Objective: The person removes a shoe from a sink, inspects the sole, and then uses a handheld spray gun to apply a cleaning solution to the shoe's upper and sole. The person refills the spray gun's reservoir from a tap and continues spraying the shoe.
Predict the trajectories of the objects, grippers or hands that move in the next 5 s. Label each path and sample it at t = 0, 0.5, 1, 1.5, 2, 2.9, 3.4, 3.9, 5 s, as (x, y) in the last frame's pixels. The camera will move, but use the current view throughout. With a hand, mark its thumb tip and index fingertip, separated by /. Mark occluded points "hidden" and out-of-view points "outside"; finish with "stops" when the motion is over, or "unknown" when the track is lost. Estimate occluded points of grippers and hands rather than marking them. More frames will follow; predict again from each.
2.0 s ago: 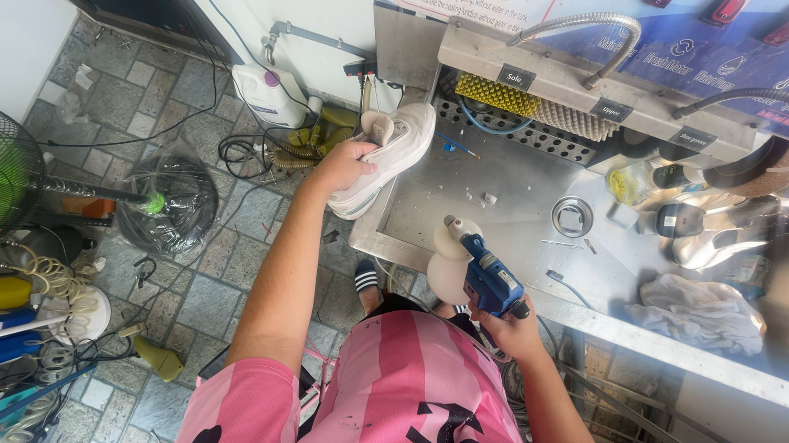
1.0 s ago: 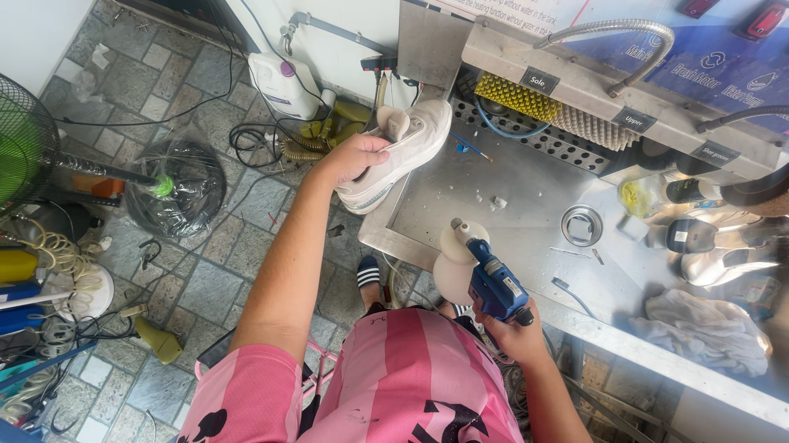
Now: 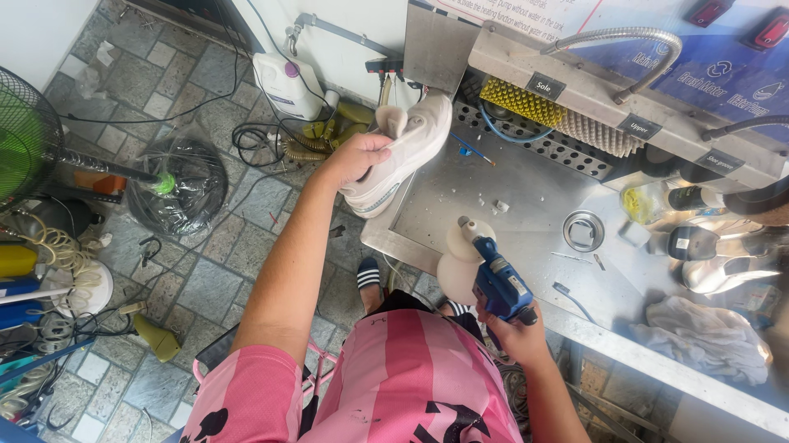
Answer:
white sneaker: (401, 150) (411, 140) (428, 143) (426, 129) (416, 141) (418, 140) (421, 136) (423, 143) (448, 119)
blue spray gun: (503, 285) (524, 301) (522, 298) (529, 288) (524, 288) (521, 268) (547, 262) (579, 251) (569, 274)
white plastic reservoir bottle: (459, 274) (479, 280) (480, 274) (484, 269) (484, 273) (479, 256) (478, 249) (507, 231) (510, 245)
left hand: (390, 151)/(398, 148) (395, 123)/(404, 123) (416, 127)/(407, 107) (433, 172)/(399, 130) (384, 178)/(393, 116) (390, 167)/(395, 118) (393, 160)/(396, 116) (407, 178)/(398, 132) (423, 155)/(413, 148)
right hand: (482, 313)/(483, 302) (498, 321)/(504, 307) (497, 317)/(501, 303) (499, 306)/(505, 294) (497, 311)/(502, 301) (494, 291)/(498, 285) (514, 287)/(514, 277) (548, 284)/(547, 271) (546, 296)/(545, 273)

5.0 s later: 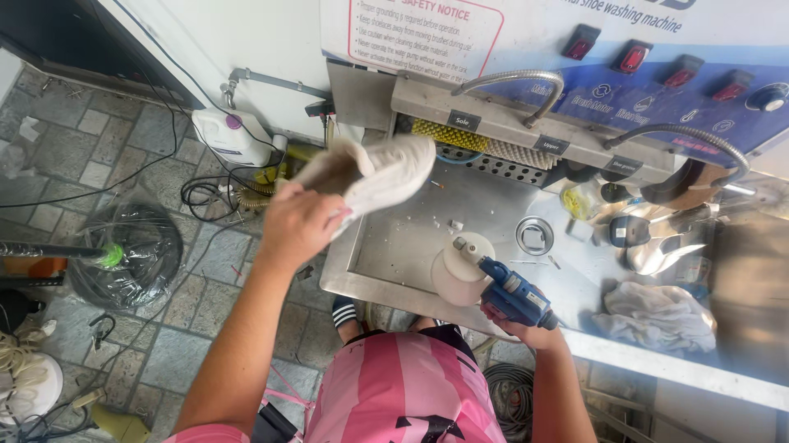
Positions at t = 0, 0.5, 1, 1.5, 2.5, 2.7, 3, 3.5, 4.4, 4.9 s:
white sneaker: (366, 177) (442, 225) hidden hidden hidden hidden (431, 254) stops
blue spray gun: (514, 297) (575, 270) (528, 254) (456, 249) (431, 235) (443, 242) (477, 203) (506, 43) (380, 238) (363, 248)
white plastic reservoir bottle: (456, 277) (494, 256) (449, 234) (372, 250) (344, 234) (344, 246) (341, 250) (288, 260) (236, 333) (282, 365)
left hand: (352, 211)/(340, 207) (435, 239)/(442, 234) (401, 272)/(403, 212) (326, 211)/(393, 223) (311, 198)/(371, 215) (333, 202)/(386, 240) (317, 210)/(374, 235) (265, 219)/(325, 240) (200, 314)/(263, 301) (232, 374)/(279, 329)
right hand: (498, 322)/(493, 299) (542, 303)/(539, 285) (491, 287)/(489, 270) (430, 287)/(422, 267) (399, 279)/(393, 258) (405, 284)/(399, 266) (432, 251)/(427, 228) (439, 67)/(441, 49) (377, 276)/(366, 274) (352, 285)/(365, 258)

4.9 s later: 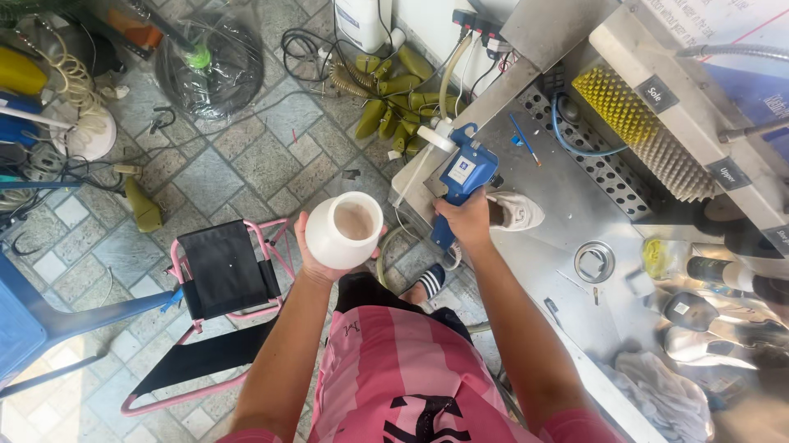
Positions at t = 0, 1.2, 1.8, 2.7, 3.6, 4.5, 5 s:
blue spray gun: (466, 172) (443, 180) (443, 180) hidden hidden hidden hidden
white plastic reservoir bottle: (343, 231) (394, 260) outside outside outside outside outside
left hand: (297, 211)/(356, 198) (370, 217)/(421, 236) outside outside outside outside outside
right hand: (436, 200)/(459, 184) (419, 307)/(456, 239) outside outside outside outside outside

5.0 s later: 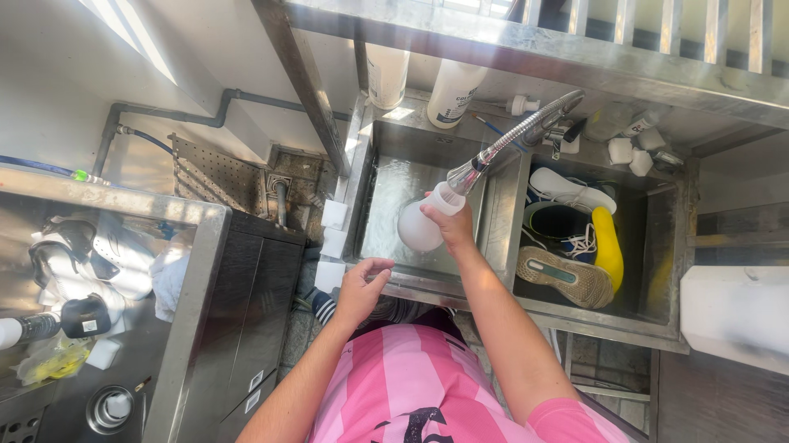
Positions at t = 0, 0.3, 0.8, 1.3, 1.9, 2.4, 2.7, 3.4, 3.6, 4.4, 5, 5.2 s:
white plastic reservoir bottle: (428, 219) (429, 220) (434, 218) (432, 223) (435, 223) (436, 222) (440, 222) (444, 223) stops
right hand: (423, 209)/(433, 191) (423, 211)/(435, 192) (429, 209)/(445, 188) (428, 211)/(443, 192) (431, 212)/(447, 193) (431, 214)/(448, 194) (434, 213)/(450, 193) (441, 213)/(460, 191) (444, 212)/(462, 192) stops

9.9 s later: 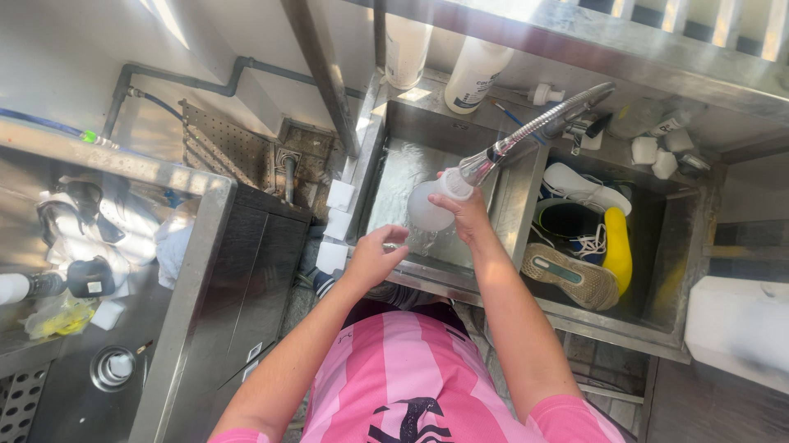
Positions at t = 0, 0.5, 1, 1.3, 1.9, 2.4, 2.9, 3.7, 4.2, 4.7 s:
white plastic reservoir bottle: (438, 202) (420, 193) (373, 209) (318, 245) (185, 381) outside outside outside outside outside
faucet lever handle: (598, 126) (598, 126) (598, 126) (540, 176) (504, 170) hidden hidden hidden hidden hidden
left hand: (404, 248)/(404, 232) (430, 214)/(417, 173) (394, 225)/(373, 185) (342, 259)/(311, 219) (220, 383)/(163, 359) outside outside outside outside outside
right hand: (432, 199)/(443, 174) (403, 204)/(417, 172) (525, 168)/(531, 155) (527, 161)/(535, 146) (448, 203)/(458, 192) (180, 393)/(172, 383) outside outside outside outside

